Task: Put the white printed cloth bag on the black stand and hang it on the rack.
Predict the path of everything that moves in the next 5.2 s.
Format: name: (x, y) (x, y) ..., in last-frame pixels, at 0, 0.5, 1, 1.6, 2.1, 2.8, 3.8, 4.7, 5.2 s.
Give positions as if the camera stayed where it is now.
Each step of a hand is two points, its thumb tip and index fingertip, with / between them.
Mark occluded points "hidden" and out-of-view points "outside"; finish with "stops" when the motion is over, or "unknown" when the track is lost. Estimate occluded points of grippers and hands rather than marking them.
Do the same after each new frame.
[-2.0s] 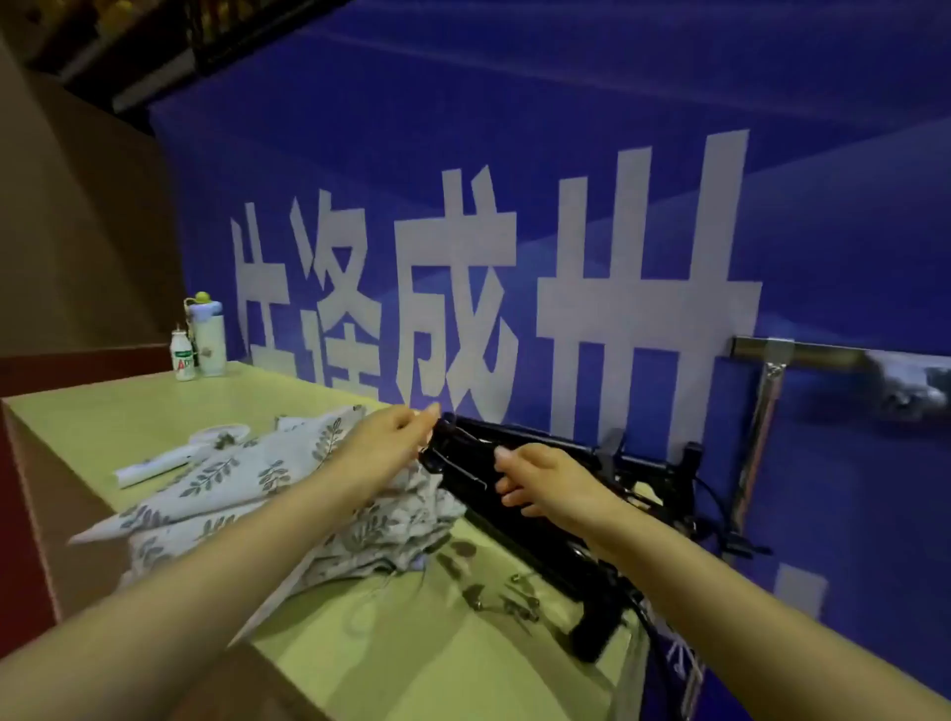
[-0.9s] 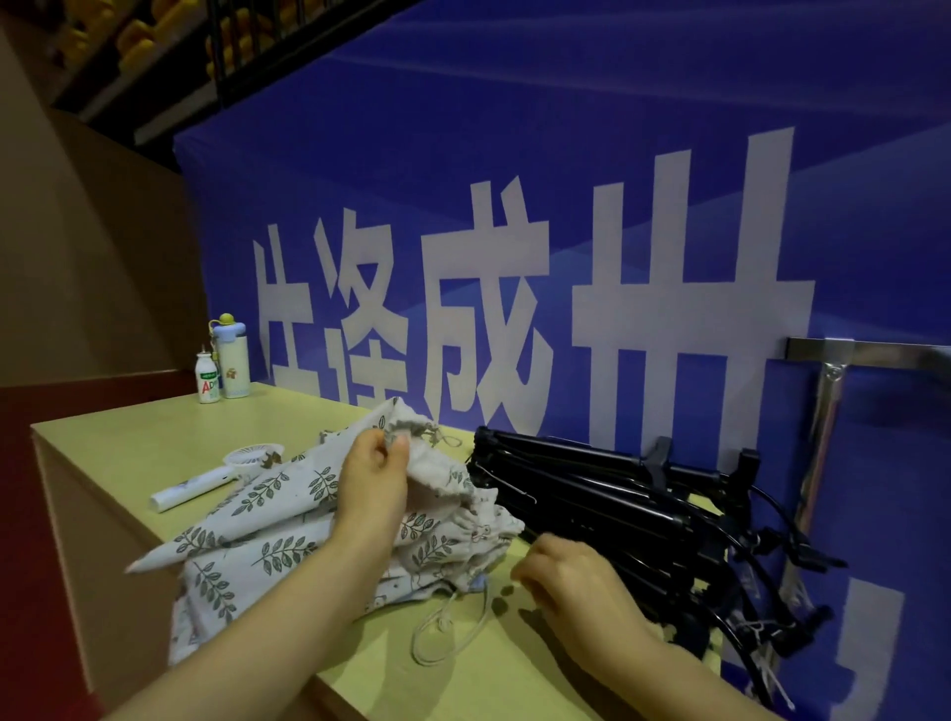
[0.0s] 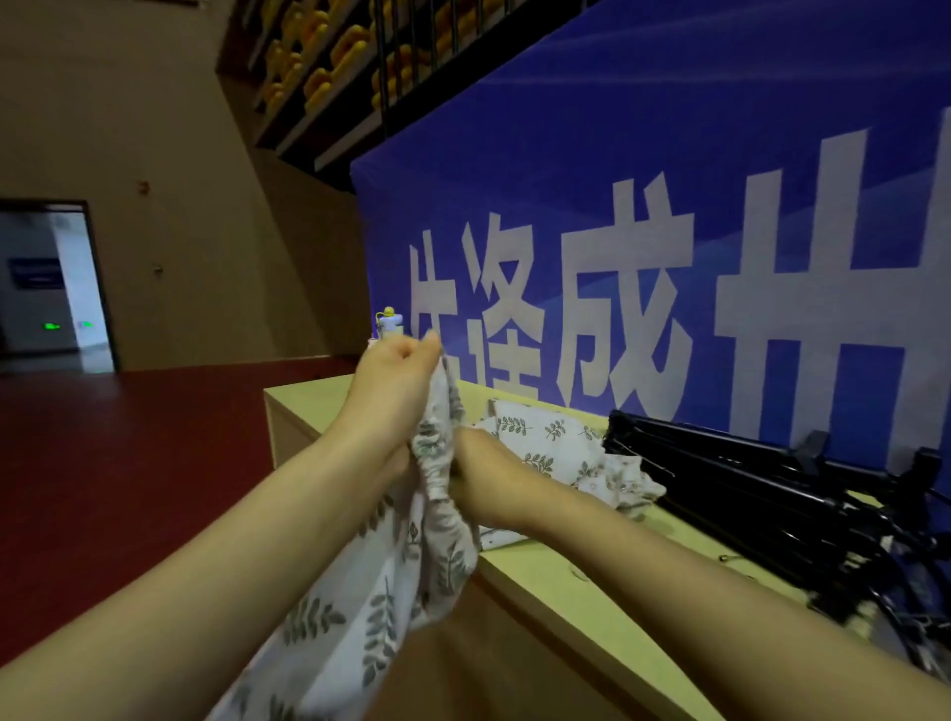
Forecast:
white leaf-print drawstring bag: (364, 602) (515, 605) (536, 580) (558, 556) (553, 552) (542, 546) (400, 561) (513, 549) (528, 533)
black pump-like stand with hose: (758, 532) (758, 532) (758, 532) (739, 518) (738, 493) (705, 442) (548, 436) (516, 364) (500, 382)
left hand: (435, 329)/(445, 364) (520, 421)/(518, 445) (545, 411)/(546, 433) (578, 415)/(576, 436) (573, 415)/(573, 431) (550, 399)/(546, 413) (464, 388)/(451, 403) (478, 389)/(490, 398) (468, 405)/(475, 413)
right hand: (430, 473)/(422, 466) (510, 504)/(504, 502) (548, 476)/(547, 483) (719, 516)/(727, 496) (721, 502)/(730, 497) (692, 443)/(701, 439) (586, 441)/(571, 419) (535, 448)/(543, 441) (582, 444)/(592, 455)

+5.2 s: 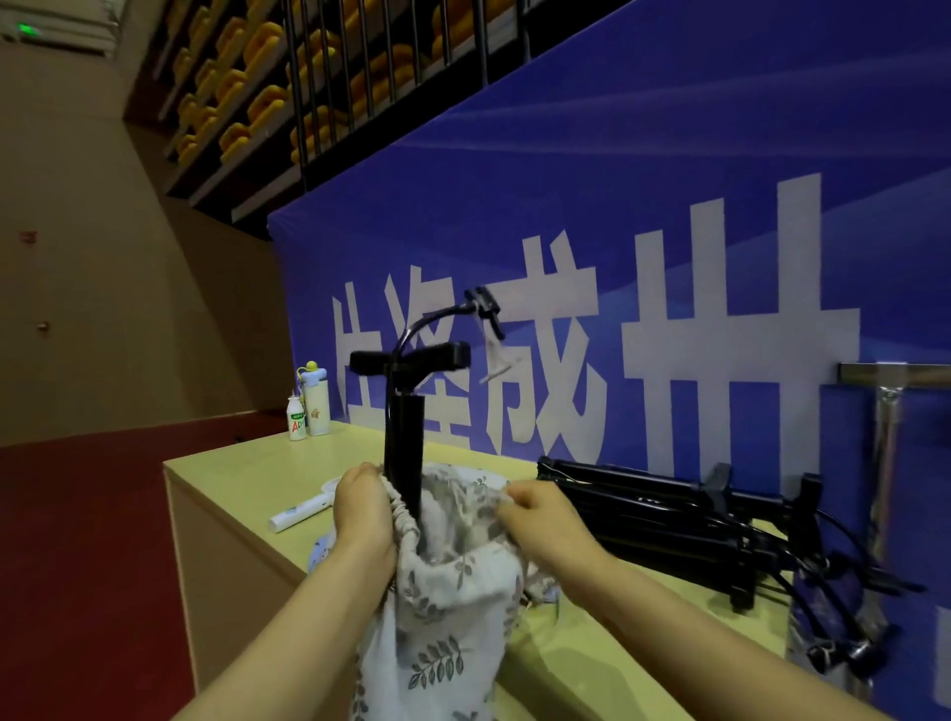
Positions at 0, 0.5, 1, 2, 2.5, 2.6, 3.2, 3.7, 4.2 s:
white leaf-print drawstring bag: (438, 624) (480, 612) (492, 639) outside outside outside outside outside outside
black pump-like stand with hose: (404, 453) (438, 503) (448, 484) (875, 494) (923, 518) (925, 518) outside outside outside
left hand: (377, 477)/(381, 487) (416, 489)/(430, 499) (430, 430)/(447, 457) (865, 391)/(893, 427) (912, 445)/(917, 480) (902, 446)/(903, 482) (934, 444)/outside (923, 491)/(937, 535) (800, 450)/(829, 484)
right hand: (496, 511)/(504, 524) (485, 511)/(483, 517) (481, 488)/(486, 448) outside outside outside outside outside (882, 423)/(868, 439)

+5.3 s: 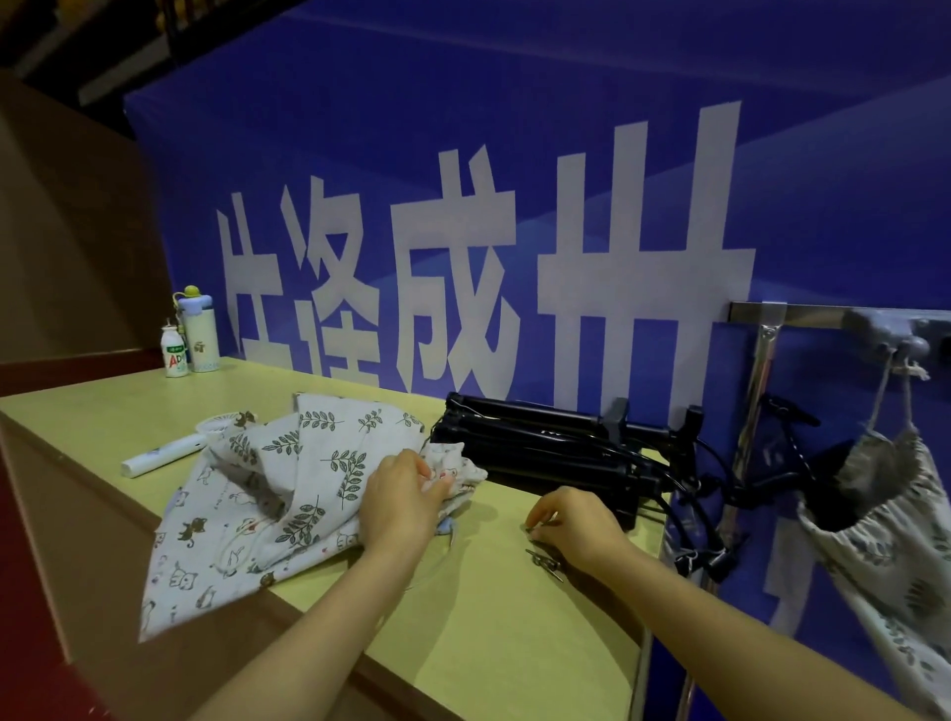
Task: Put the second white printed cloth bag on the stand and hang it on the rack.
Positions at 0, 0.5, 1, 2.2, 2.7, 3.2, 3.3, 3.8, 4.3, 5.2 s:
white leaf-print drawstring bag: (312, 476) (315, 476) (338, 468) (351, 428) (119, 524) (148, 514) (174, 487) (238, 460) (244, 570) (251, 578)
small metal inflation needle: (544, 523) (537, 510) (421, 435) hidden hidden hidden hidden hidden hidden hidden
left hand: (446, 470)/(427, 473) (443, 452)/(428, 463) (336, 478)/(316, 486) (360, 338)/(362, 333) outside outside outside outside/(8, 206) (290, 364)/(249, 407) (249, 374)/(252, 414)
right hand: (528, 529)/(523, 522) (533, 504)/(529, 504) (425, 434)/(413, 434) (357, 350)/(336, 345) outside (306, 497)/(268, 484) (319, 509)/(284, 505) (279, 421)/(229, 469) (275, 351)/(210, 385) (309, 349)/(247, 426)

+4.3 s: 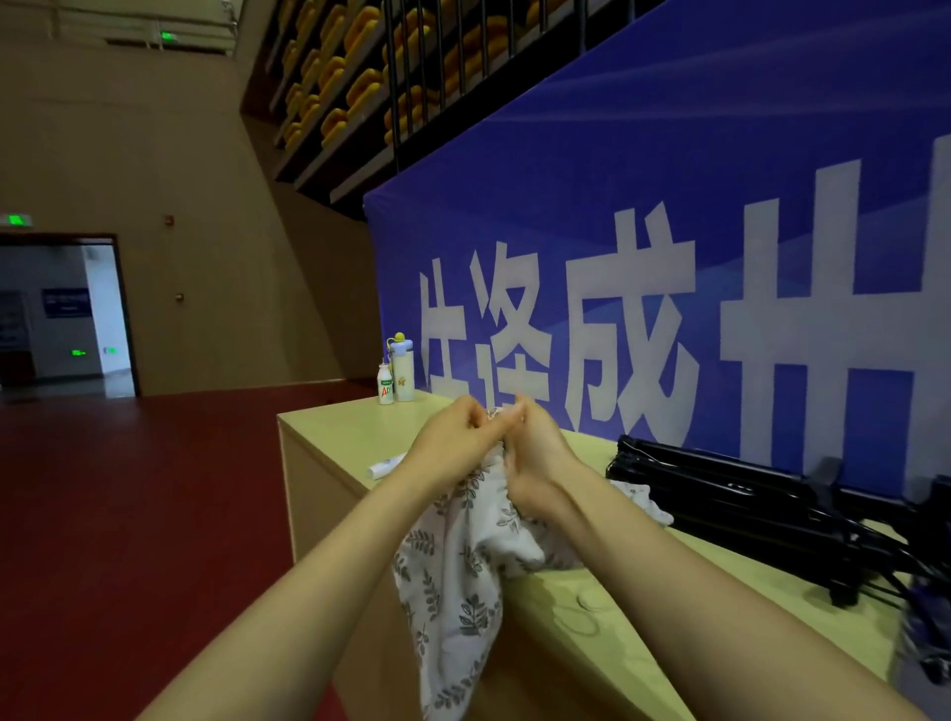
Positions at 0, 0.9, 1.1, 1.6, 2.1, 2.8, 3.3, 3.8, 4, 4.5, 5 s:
white leaf-print drawstring bag: (461, 565) (468, 573) (492, 570) (536, 563) (530, 564) (449, 549) (431, 557) (453, 557) (463, 553) (484, 565) (504, 573)
black pump-like stand with hose: (750, 535) (750, 535) (750, 535) (732, 511) (733, 490) (611, 403) (594, 422) (575, 405) (566, 395) (515, 344) (491, 423)
left hand: (525, 405)/(494, 435) (487, 410)/(485, 440) (508, 405)/(518, 433) (564, 419)/(559, 448) (543, 420)/(540, 447) (443, 394)/(436, 404) (451, 369)/(449, 400) (504, 391)/(495, 425) (537, 398)/(525, 416) (525, 384)/(504, 371) (500, 383)/(469, 367)
right hand: (507, 394)/(464, 417) (535, 394)/(483, 449) (569, 400)/(530, 436) (718, 529)/(721, 499) (732, 495)/(728, 468) (648, 438)/(640, 388) (648, 438)/(615, 388) (578, 424)/(559, 398) (562, 416)/(545, 400) (517, 460)/(535, 464) (523, 427)/(505, 438)

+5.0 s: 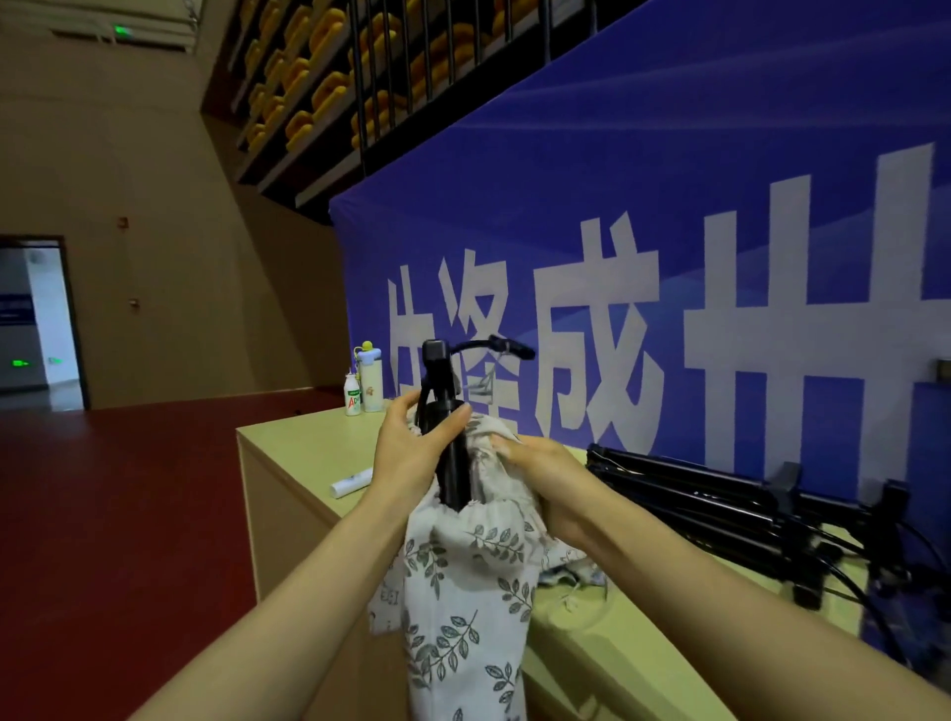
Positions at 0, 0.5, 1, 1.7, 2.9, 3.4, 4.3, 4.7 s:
white leaf-print drawstring bag: (468, 602) (476, 607) (560, 580) outside outside outside outside outside
black pump-like stand with hose: (450, 446) (452, 430) (537, 385) outside outside outside outside outside
left hand: (462, 399)/(432, 382) (473, 380)/(456, 380) (557, 341)/(538, 329) outside outside outside outside outside
right hand: (487, 446)/(469, 457) (496, 441)/(494, 443) (586, 346)/(588, 365) outside outside outside outside outside

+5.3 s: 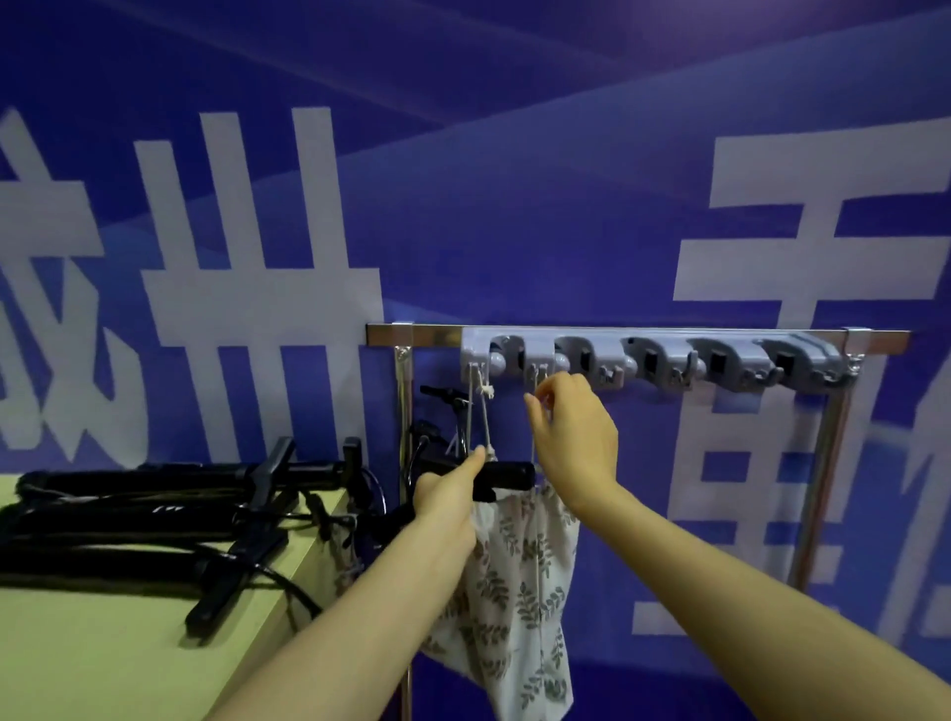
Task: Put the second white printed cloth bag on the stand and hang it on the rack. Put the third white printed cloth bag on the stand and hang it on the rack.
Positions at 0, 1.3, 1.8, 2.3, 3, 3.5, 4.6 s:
white leaf-print drawstring bag: (520, 602) (484, 622) (484, 622) hidden hidden hidden hidden
black pump-like stand with hose: (487, 483) (479, 596) (479, 596) hidden hidden hidden hidden
small metal inflation needle: hidden outside (50, 692) outside hidden hidden hidden
left hand: (485, 444)/(471, 471) outside outside outside unknown
right hand: (532, 387)/(541, 398) (42, 720)/(72, 706) (68, 676)/(72, 677) outside unknown

